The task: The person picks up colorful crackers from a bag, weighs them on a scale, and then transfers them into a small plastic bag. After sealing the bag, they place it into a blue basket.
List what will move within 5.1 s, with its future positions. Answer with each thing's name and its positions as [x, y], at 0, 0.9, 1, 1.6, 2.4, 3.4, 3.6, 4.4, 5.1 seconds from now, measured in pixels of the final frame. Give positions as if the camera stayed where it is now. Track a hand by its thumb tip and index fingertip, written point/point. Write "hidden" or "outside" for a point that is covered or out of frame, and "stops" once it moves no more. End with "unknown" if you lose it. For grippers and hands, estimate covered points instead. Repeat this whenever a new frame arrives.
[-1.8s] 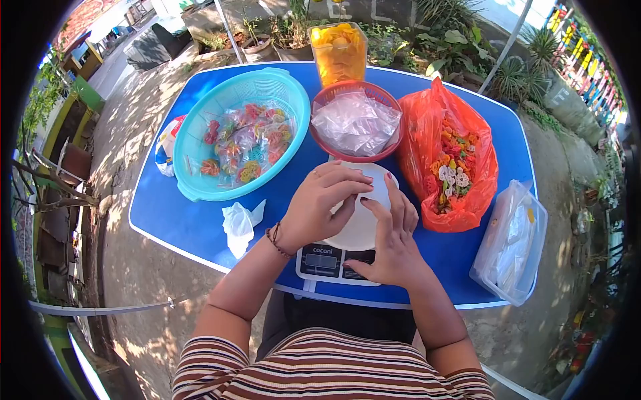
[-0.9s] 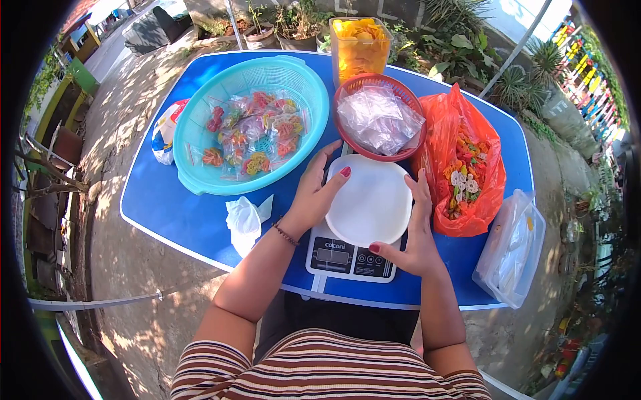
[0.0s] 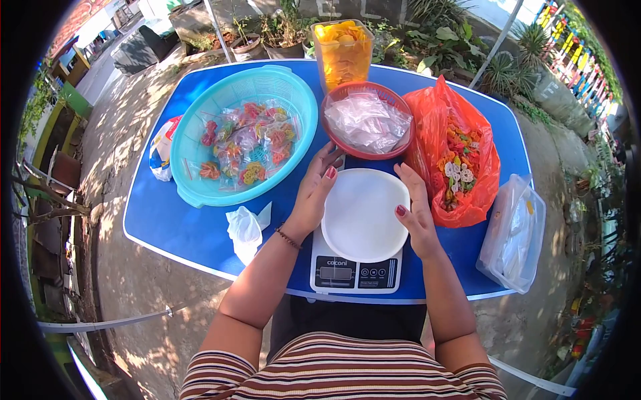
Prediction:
left hand: [333, 165]/[332, 140] [324, 161]/[336, 156] [324, 162]/[337, 160] [333, 177]/[336, 166] [345, 176]/[342, 165] [336, 168]/[338, 160] [330, 164]/[338, 159] [330, 184]/[342, 159] [335, 168]/[338, 156]
right hand: [394, 207]/[405, 166] [405, 201]/[402, 169] [405, 200]/[400, 170] [400, 190]/[393, 172] [407, 191]/[397, 177] [405, 186]/[393, 171] [415, 185]/[397, 170] [410, 188]/[395, 175] [411, 189]/[399, 174]

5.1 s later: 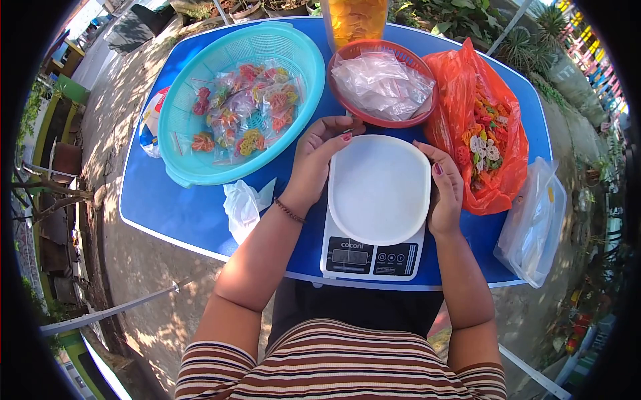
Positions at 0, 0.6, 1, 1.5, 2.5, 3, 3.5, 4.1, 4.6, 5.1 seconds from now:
white plastic lid: [379, 190] [379, 190] [379, 190] [379, 190] [379, 190] [379, 190] [379, 190] [379, 190] [372, 217] [388, 206]
left hand: [346, 137]/[350, 122] [331, 123]/[342, 133] [353, 135]/[360, 128] [370, 175]/[365, 172] [350, 157]/[345, 158] [348, 143]/[349, 141] [336, 144]/[333, 145] [352, 154]/[348, 142] [359, 153]/[350, 130] [354, 179]/[337, 158]
right hand: [435, 165]/[421, 146] [440, 167]/[424, 145] [432, 173]/[426, 147] [413, 205]/[423, 165] [412, 207]/[423, 167] unknown

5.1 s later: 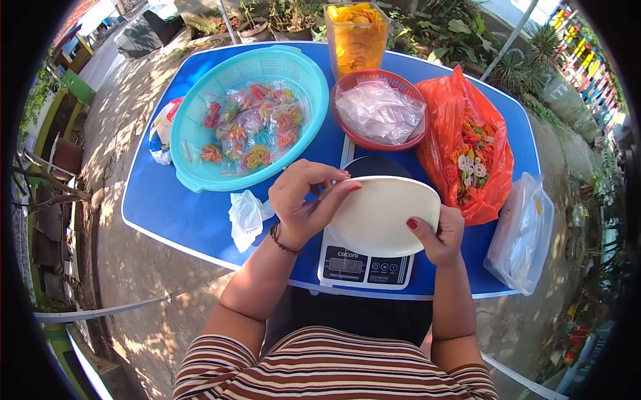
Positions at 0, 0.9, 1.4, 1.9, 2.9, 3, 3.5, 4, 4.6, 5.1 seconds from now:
white plastic lid: [382, 215] [381, 197] [378, 194] [378, 196] stops
left hand: [353, 188]/[338, 170] [341, 170]/[339, 161] [339, 170]/[338, 158] [340, 170]/[341, 153] [358, 179]/[359, 174] [358, 180]/[359, 175] [357, 180]/[360, 175] [359, 184]/[363, 181] [467, 209]/[472, 203] [483, 167]/[491, 147]
right hand: [413, 221]/[415, 201] [413, 196]/[426, 167] [410, 192]/[422, 172] [408, 195]/[422, 167] [409, 207]/[416, 180] [410, 206]/[416, 180] [465, 187]/[473, 167] [460, 178]/[456, 171] [494, 171]/[508, 154] [491, 175]/[499, 158]

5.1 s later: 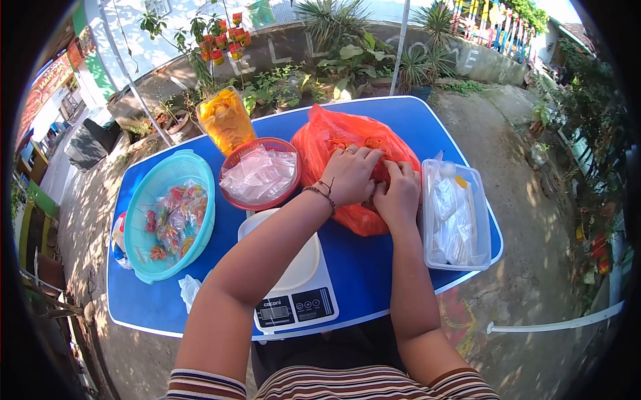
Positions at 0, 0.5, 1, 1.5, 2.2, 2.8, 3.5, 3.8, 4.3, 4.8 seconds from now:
pinkish-red lattice cracker stick: hidden hidden hidden [377, 149] [261, 235] [265, 261] [258, 266] stops
orange lattice cracker stick: hidden hidden hidden [384, 158] [273, 250] [282, 258] stops
orange lattice cracker stick: hidden hidden hidden [392, 159] [276, 234] [272, 239] [266, 249] stops
left hand: [372, 179]/[373, 158] [365, 183]/[363, 169] [359, 163]/[362, 159] [377, 157]/[373, 153] [270, 238]/[266, 224] [269, 244]/[262, 233] [257, 234]/[254, 223] [261, 237]/[259, 226] stops
right hand: [384, 182]/[385, 163] [393, 176]/[394, 163] [377, 176]/[382, 165] [385, 167]/[389, 157] [293, 236]/[283, 226] [291, 244]/[280, 227] stops

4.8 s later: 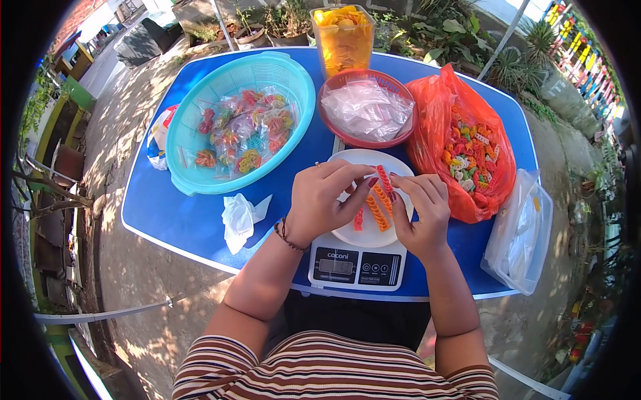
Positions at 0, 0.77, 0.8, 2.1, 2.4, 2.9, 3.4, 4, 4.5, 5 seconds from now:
pinkish-red lattice cracker stick: [359, 216] [359, 216] [359, 216] [359, 216] [359, 216] [359, 216] [357, 211] [402, 192] [378, 202] [347, 186]
small clear zip bag: hidden hidden hidden [334, 159] [332, 149] [349, 163] [340, 178] [357, 195] [368, 206] [346, 178]
left hand: [364, 182]/[371, 172] [363, 180]/[370, 165] [363, 179]/[370, 163] [332, 144]/[345, 131] [332, 145]/[345, 133] [357, 163]/[362, 149] [340, 174]/[347, 164] [351, 197]/[353, 183] [360, 215]/[371, 196] [351, 178]/[355, 160]
right hand: [397, 199]/[394, 178] [396, 197]/[393, 177] [396, 196]/[392, 176] [368, 211]/[358, 198] [405, 193]/[396, 177] [392, 197]/[387, 183] [359, 216]/[365, 189] [430, 195]/[431, 185] [386, 205]/[392, 199] [391, 195]/[390, 178]

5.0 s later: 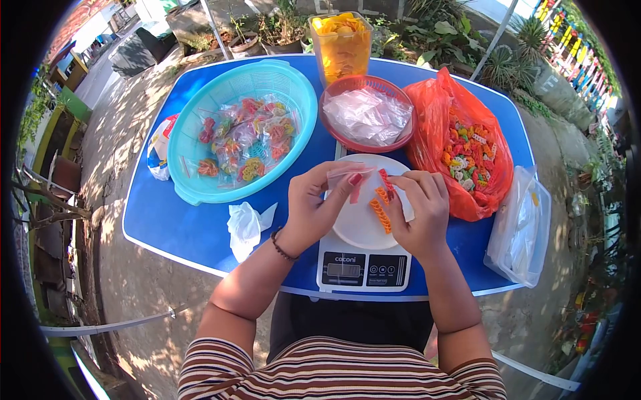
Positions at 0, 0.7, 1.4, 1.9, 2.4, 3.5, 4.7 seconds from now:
pinkish-red lattice cracker stick: [356, 190] [350, 229] hidden hidden [352, 222] [344, 207] [363, 219]
orange lattice cracker stick: [381, 216] [418, 188] [402, 196] [396, 198] [388, 202] [333, 209] [355, 222]
small clear zip bag: [353, 182] [358, 216] [357, 210] [358, 207] [361, 208] [348, 195] [364, 208]
left hand: [358, 182]/[360, 165] [370, 213]/[375, 199] [375, 223]/[378, 205] [374, 221]/[374, 199] [370, 212]/[374, 193] [344, 179]/[356, 172] [370, 206]/[376, 194]
right hand: [395, 197]/[394, 180] [430, 195]/[445, 183] [421, 197]/[432, 187] [413, 201]/[425, 191] [403, 200]/[410, 191] [389, 198]/[381, 189] [404, 202]/[404, 196]

